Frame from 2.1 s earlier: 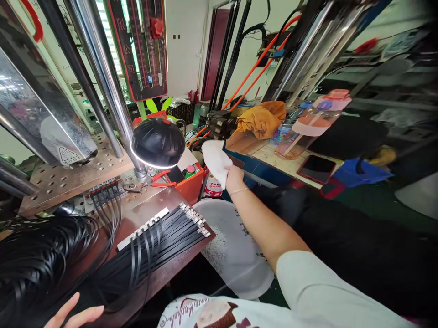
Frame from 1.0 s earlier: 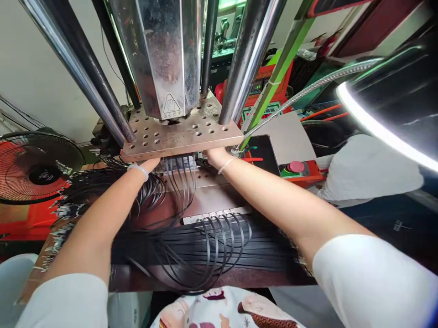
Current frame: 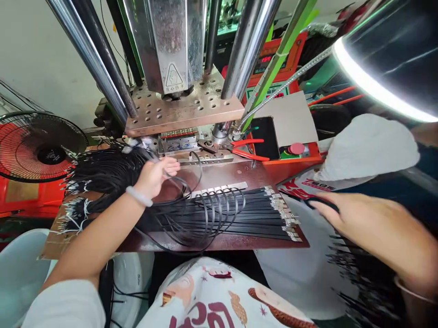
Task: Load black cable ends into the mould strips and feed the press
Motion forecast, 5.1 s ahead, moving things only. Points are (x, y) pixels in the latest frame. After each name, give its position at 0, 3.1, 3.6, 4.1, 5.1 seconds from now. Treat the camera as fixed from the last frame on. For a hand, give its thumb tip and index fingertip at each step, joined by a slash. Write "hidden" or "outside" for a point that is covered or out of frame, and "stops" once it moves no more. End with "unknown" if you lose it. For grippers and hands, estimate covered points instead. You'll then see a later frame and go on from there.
left hand: (173, 155)/(178, 161) (155, 251)/(154, 254) unknown

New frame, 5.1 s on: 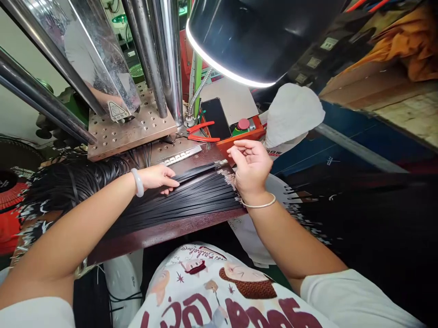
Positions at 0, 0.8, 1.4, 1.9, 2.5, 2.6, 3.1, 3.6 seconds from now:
metal mould strip: (182, 156) (182, 156) (182, 156) (188, 180) (186, 184) stops
small bunch of black cables: (192, 173) (163, 186) (145, 174) (182, 195) (180, 206) (180, 208) (181, 202) (181, 202)
left hand: (184, 189)/(172, 188) (171, 172)/(180, 171) (165, 156)/(164, 152) (163, 173)/(175, 172) (168, 183)/(177, 185) (172, 185)/(179, 187) (159, 183)/(169, 182) (165, 188)/(173, 192)
right hand: (233, 149)/(235, 144) (169, 163)/(164, 161) (164, 172)/(163, 169) (187, 172)/(183, 174) (187, 182)/(179, 187) (187, 182)/(179, 187) (195, 174)/(188, 177) (188, 177)/(186, 182)

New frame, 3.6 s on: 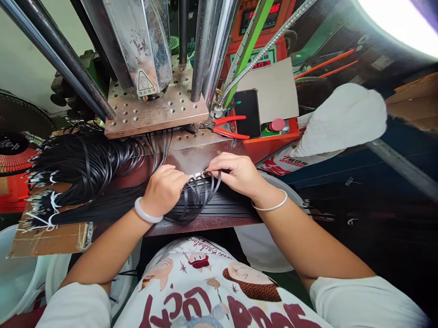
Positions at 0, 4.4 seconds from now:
metal mould strip: (197, 177) (188, 172)
small bunch of black cables: (197, 196) (171, 193)
left hand: (183, 178)/(189, 183) (103, 206)/(99, 194)
right hand: (209, 170)/(206, 175) (216, 160)/(208, 165)

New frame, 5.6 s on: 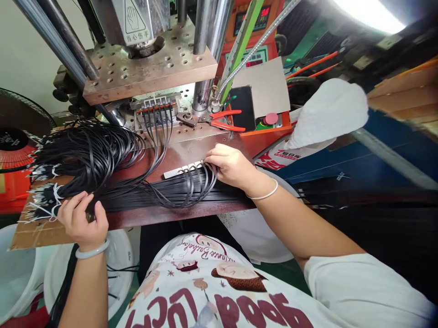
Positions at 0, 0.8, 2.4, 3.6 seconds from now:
metal mould strip: (156, 108) (156, 108) (174, 130) (191, 142)
small bunch of black cables: (157, 146) (157, 146) (185, 152) (177, 158)
left hand: (100, 204)/(92, 196) (100, 205)/(92, 196) (152, 136)/(144, 133) (147, 133)/(158, 144)
right hand: (208, 162)/(203, 169) (216, 157)/(211, 160) (190, 117)/(194, 125) (288, 155)/(285, 163)

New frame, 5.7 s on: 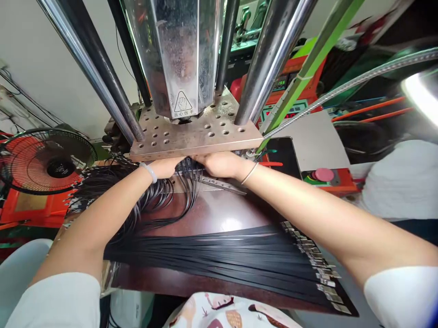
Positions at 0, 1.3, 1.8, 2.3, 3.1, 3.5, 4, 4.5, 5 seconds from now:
metal mould strip: (222, 185) (222, 185) (222, 185) (222, 185) (222, 185) (218, 186) (230, 195) stops
small bunch of black cables: (186, 191) (190, 183) stops
small bunch of black cables: hidden hidden hidden hidden hidden hidden hidden (253, 231) (266, 225)
left hand: (172, 165)/(185, 154) outside (139, 280)/(151, 266) (141, 272)/(146, 261) (159, 326)/(168, 319) (222, 260)/(221, 230) (213, 230)/(205, 222) (244, 246)/(220, 238) (239, 246)/(222, 232)

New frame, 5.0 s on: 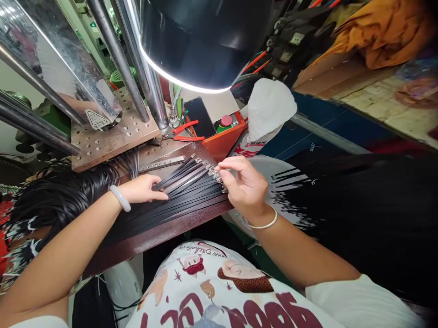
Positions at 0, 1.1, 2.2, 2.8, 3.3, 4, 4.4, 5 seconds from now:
metal mould strip: (162, 163) hidden (167, 192) (158, 187) (162, 186) (156, 189) (160, 186) (156, 189)
small bunch of black cables: (179, 175) (138, 192) (168, 211) (154, 213) (165, 207) stops
left hand: (170, 199)/(160, 195) (142, 175)/(156, 174) (148, 189)/(159, 188) (130, 182)/(135, 181) (148, 186)/(158, 185) (139, 190)/(148, 188) (142, 193)/(152, 190) (144, 197)/(150, 195)

